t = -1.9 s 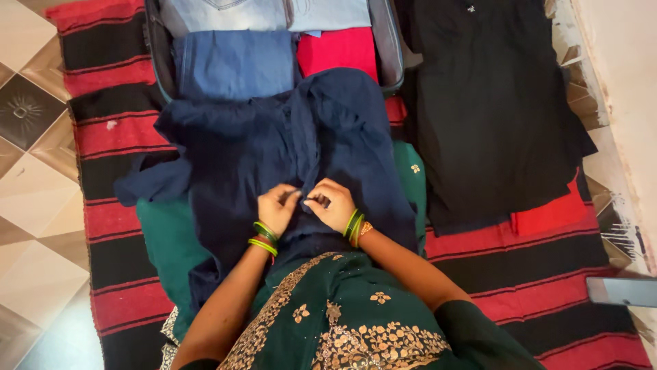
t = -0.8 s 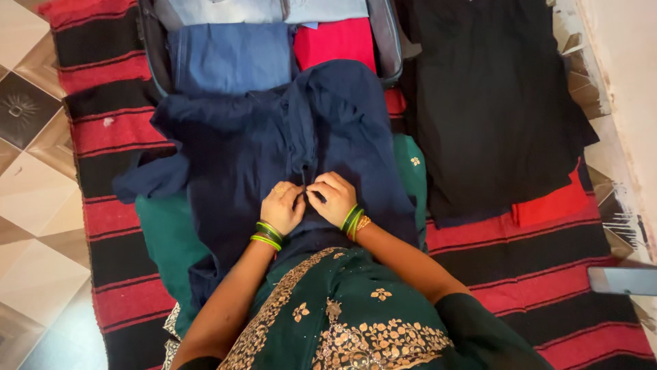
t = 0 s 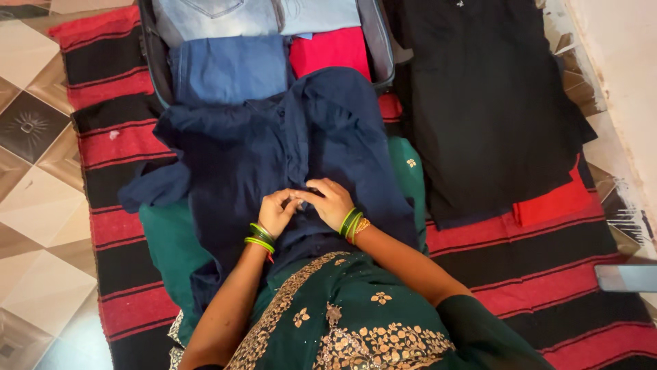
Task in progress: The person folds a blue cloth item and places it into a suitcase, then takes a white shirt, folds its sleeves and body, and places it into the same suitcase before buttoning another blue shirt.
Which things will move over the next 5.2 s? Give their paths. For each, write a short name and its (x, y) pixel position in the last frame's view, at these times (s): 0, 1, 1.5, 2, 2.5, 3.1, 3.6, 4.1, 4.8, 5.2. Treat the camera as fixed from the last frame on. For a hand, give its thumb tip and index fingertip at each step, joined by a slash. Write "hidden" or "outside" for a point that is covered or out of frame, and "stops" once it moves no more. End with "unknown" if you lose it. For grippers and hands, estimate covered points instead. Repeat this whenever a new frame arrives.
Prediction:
navy blue button-up shirt: (293, 172) (297, 171) (298, 175) (296, 174) (298, 176) (303, 173) (306, 178) (302, 176) stops
left hand: (298, 200)/(300, 196) (300, 199)/(302, 197) (303, 200)/(304, 202) (303, 203)/(305, 200) (150, 214)/(148, 187) (156, 192)/(147, 178) (166, 187)/(144, 149) (270, 229)/(259, 203) (285, 204)/(280, 192) (308, 220)/(281, 195)
right hand: (312, 200)/(301, 192) (311, 200)/(310, 194) (311, 200)/(313, 195) (315, 198)/(312, 193) (347, 171)/(340, 172) (321, 196)/(317, 168) (316, 200)/(315, 189) (311, 211)/(298, 192) (318, 198)/(318, 172) (315, 216)/(310, 199)

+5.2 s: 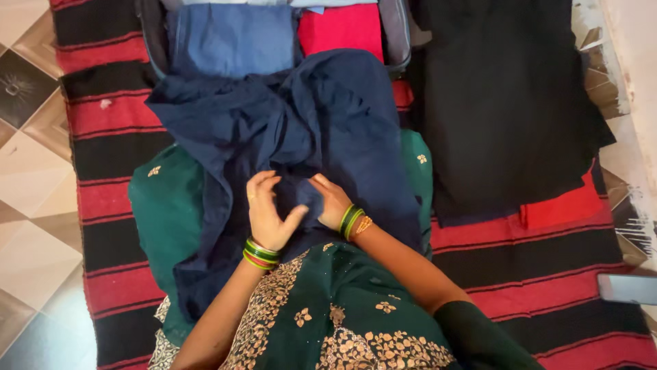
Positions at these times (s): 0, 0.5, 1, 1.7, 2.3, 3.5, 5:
navy blue button-up shirt: (298, 160) (298, 164) (302, 169) (302, 171) (308, 162) (313, 159) (304, 165)
left hand: (304, 207)/(277, 180) (291, 197)/(282, 182) (305, 204)/(307, 187) (303, 203)/(301, 196) (305, 201)/(301, 196) (310, 203)/(311, 187) (255, 234)/(259, 229)
right hand: (311, 202)/(306, 184) (319, 180)/(317, 168) (325, 176)/(325, 172) (314, 191)/(319, 189) (314, 199)/(313, 191) (318, 197)/(317, 193) (314, 193)/(312, 169)

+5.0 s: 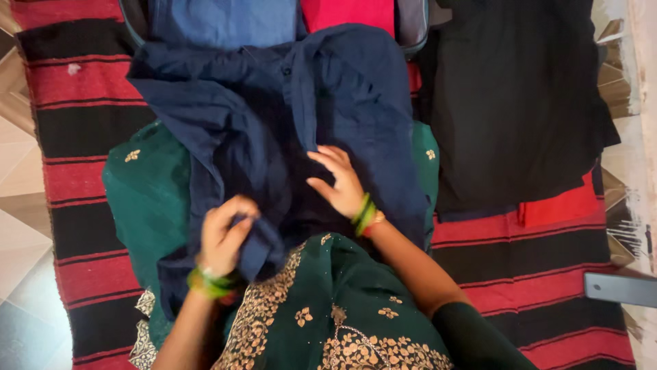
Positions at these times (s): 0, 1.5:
left hand: (249, 221)/(253, 216) (164, 64)/(150, 65)
right hand: (312, 180)/(312, 154) (377, 56)/(380, 53)

